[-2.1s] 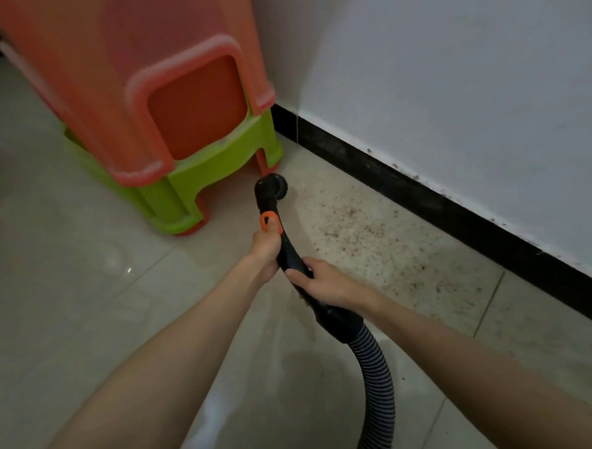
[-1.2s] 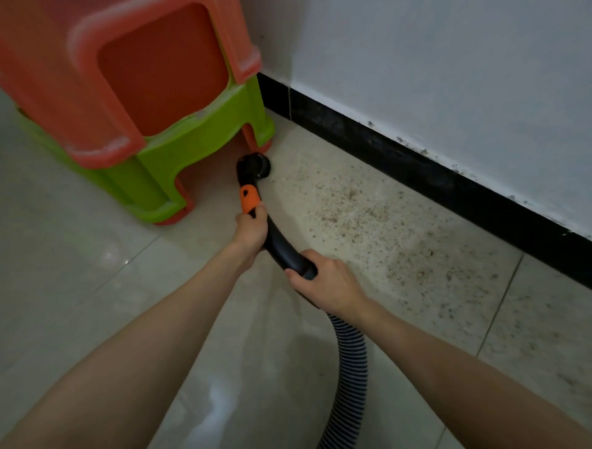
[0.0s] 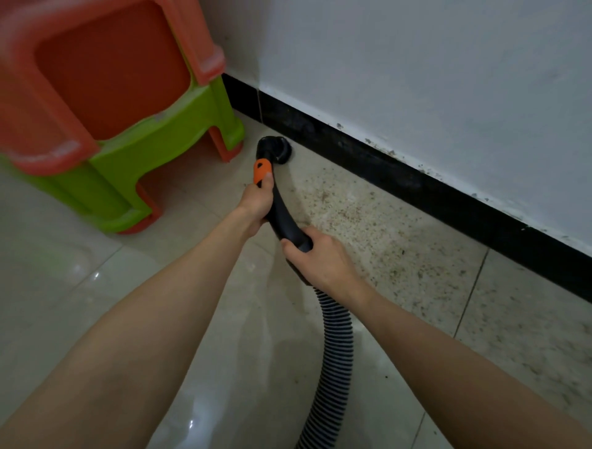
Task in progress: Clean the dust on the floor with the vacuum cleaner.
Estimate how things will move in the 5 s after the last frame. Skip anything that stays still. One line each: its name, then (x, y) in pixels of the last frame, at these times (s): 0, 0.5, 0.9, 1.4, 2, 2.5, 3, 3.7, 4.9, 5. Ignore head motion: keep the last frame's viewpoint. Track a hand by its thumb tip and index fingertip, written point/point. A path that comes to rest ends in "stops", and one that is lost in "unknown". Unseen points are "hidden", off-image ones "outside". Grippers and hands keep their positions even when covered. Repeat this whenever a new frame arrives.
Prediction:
black vacuum hose with handle and brush nozzle: (289, 230) (289, 241) (321, 227) (381, 255) (470, 341) (383, 304) (232, 277) (304, 255) (235, 298) (242, 303)
left hand: (269, 172)/(265, 189) (268, 184)/(269, 200) (299, 161)/(299, 179) (362, 176)/(350, 193) (479, 243)/(446, 246) (373, 223)/(356, 232) (197, 219)/(193, 235) (292, 193)/(281, 207) (201, 237)/(202, 252) (209, 240)/(211, 255)
right hand: (283, 238)/(293, 240) (283, 254)/(294, 255) (317, 240)/(329, 241) (377, 275)/(388, 271) (461, 361)/(475, 372) (377, 328)/(386, 330) (226, 298)/(242, 295) (298, 269)/(308, 277) (227, 319)/(241, 319) (233, 324)/(248, 323)

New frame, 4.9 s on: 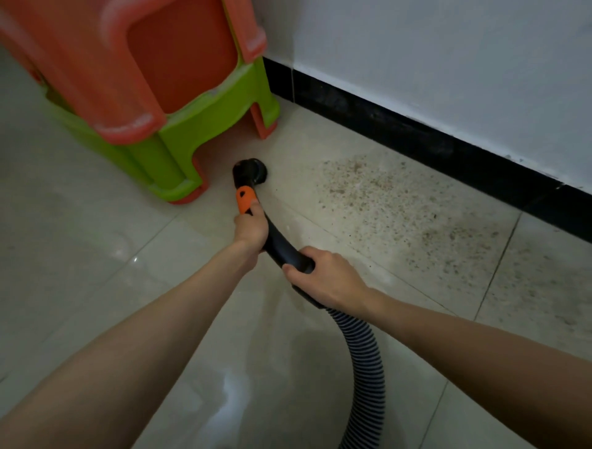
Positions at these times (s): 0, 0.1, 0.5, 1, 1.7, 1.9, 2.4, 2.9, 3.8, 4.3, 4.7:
black vacuum hose with handle and brush nozzle: (284, 252) (290, 255) (331, 243) (348, 215) (376, 223) (387, 233) (340, 204) (327, 219) (361, 230) (303, 213) (319, 232)
left hand: (252, 200)/(249, 216) (259, 202)/(257, 219) (311, 187)/(305, 205) (339, 160)/(330, 180) (377, 167)/(372, 188) (389, 176)/(385, 199) (340, 150)/(334, 172) (342, 164)/(333, 189) (383, 180)/(372, 201) (303, 161)/(298, 186) (328, 179)/(324, 207)
right hand: (282, 264)/(292, 266) (288, 267)/(299, 269) (329, 254)/(339, 263) (346, 220)/(352, 237) (372, 229)/(382, 244) (381, 239)/(392, 251) (336, 209)/(343, 223) (318, 224)/(325, 239) (356, 232)/(352, 241) (301, 214)/(304, 234) (313, 235)/(317, 257)

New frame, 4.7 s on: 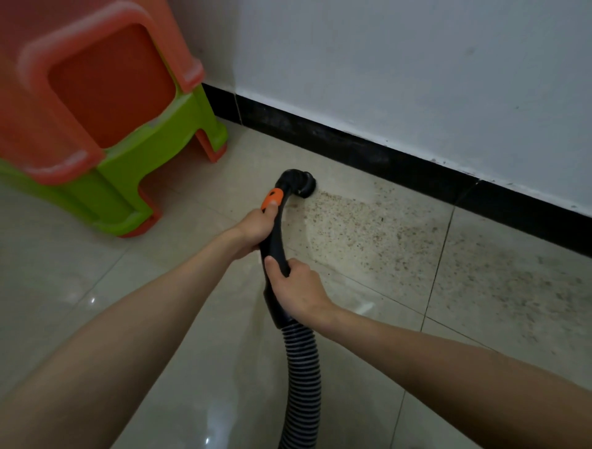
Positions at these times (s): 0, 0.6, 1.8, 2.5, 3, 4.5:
black vacuum hose with handle and brush nozzle: (273, 249) (331, 259) (244, 278) (292, 273) (337, 277) (283, 302)
left hand: (277, 197)/(278, 224) (342, 207)/(336, 230) (229, 217)/(238, 247) (291, 216)/(293, 247) (348, 225)/(340, 253) (280, 245)/(277, 270)
right hand: (265, 253)/(273, 273) (327, 260)/(325, 279) (237, 284)/(250, 302) (286, 277)/(294, 294) (335, 279)/(332, 297) (279, 305)/(287, 334)

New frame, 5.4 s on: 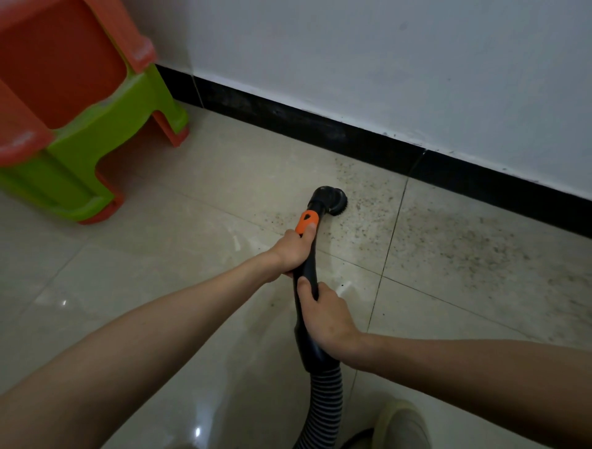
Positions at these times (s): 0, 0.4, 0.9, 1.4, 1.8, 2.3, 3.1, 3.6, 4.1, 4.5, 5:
black vacuum hose with handle and brush nozzle: (305, 271) (253, 263) (196, 265) (211, 291) (266, 321) (320, 404) (289, 351) (302, 363) (335, 399) (371, 417) (380, 409)
left hand: (313, 221)/(307, 247) (256, 210)/(257, 239) (188, 211)/(194, 238) (197, 239)/(206, 266) (251, 263)/(252, 292) (298, 338)/(302, 371) (280, 294)/(282, 313) (290, 301)/(295, 326) (326, 334)/(332, 355) (370, 356)/(374, 376) (384, 350)/(381, 367)
right hand: (300, 273)/(299, 295) (246, 263)/(251, 285) (186, 261)/(190, 288) (205, 289)/(214, 325) (269, 320)/(284, 363) (323, 413)/(334, 448) (288, 361)/(292, 388) (300, 371)/(309, 400) (331, 408)/(340, 434) (369, 431)/outside (376, 422)/(379, 448)

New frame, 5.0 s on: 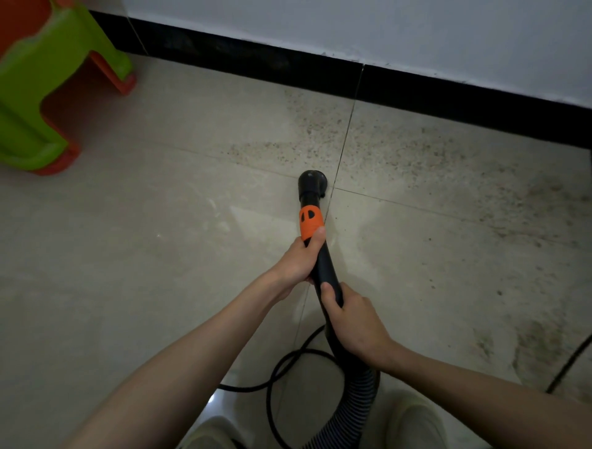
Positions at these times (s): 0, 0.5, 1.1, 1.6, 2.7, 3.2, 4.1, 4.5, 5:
black vacuum hose with handle and brush nozzle: (325, 274) (243, 238) (220, 212) (233, 218) (285, 255) (275, 216) (283, 144) (305, 150) (345, 166)
left hand: (323, 226)/(326, 246) (230, 193)/(240, 211) (204, 169)/(214, 187) (217, 164)/(233, 189) (273, 190)/(286, 216) (260, 159)/(271, 186) (269, 104)/(266, 123) (293, 107)/(289, 127) (337, 120)/(332, 142)
right hand: (321, 282)/(326, 304) (235, 241)/(251, 260) (212, 210)/(225, 238) (229, 223)/(242, 243) (281, 261)/(288, 284) (270, 219)/(284, 242) (279, 142)/(290, 163) (303, 149)/(310, 169) (341, 165)/(345, 185)

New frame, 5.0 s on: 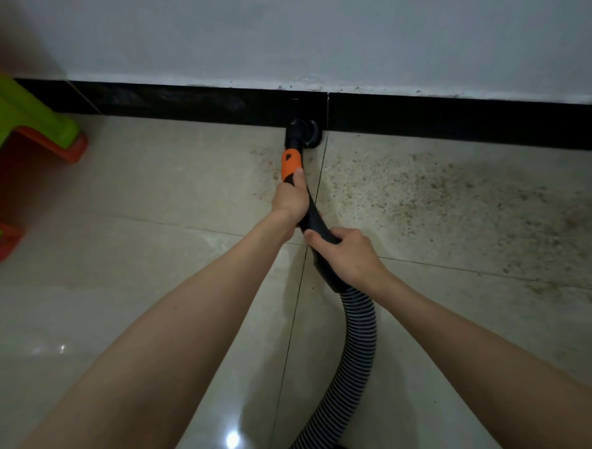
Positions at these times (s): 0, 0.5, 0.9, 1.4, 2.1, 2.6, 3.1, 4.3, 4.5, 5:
black vacuum hose with handle and brush nozzle: (314, 224) (305, 226) (249, 211) (222, 234) (286, 234) (236, 219) (226, 250) (210, 250) (210, 273) (240, 285)
left hand: (297, 168)/(299, 191) (297, 168)/(297, 192) (232, 159)/(238, 181) (208, 177)/(214, 199) (284, 174)/(285, 201) (228, 161)/(230, 187) (219, 188)/(222, 215) (204, 188)/(209, 214) (202, 208)/(207, 234) (239, 215)/(244, 247)
right hand: (304, 229)/(314, 250) (294, 230)/(302, 251) (235, 215)/(252, 238) (206, 237)/(221, 262) (272, 237)/(281, 267) (219, 222)/(233, 248) (208, 254)/(224, 283) (193, 254)/(207, 283) (189, 281)/(205, 310) (224, 292)/(238, 322)

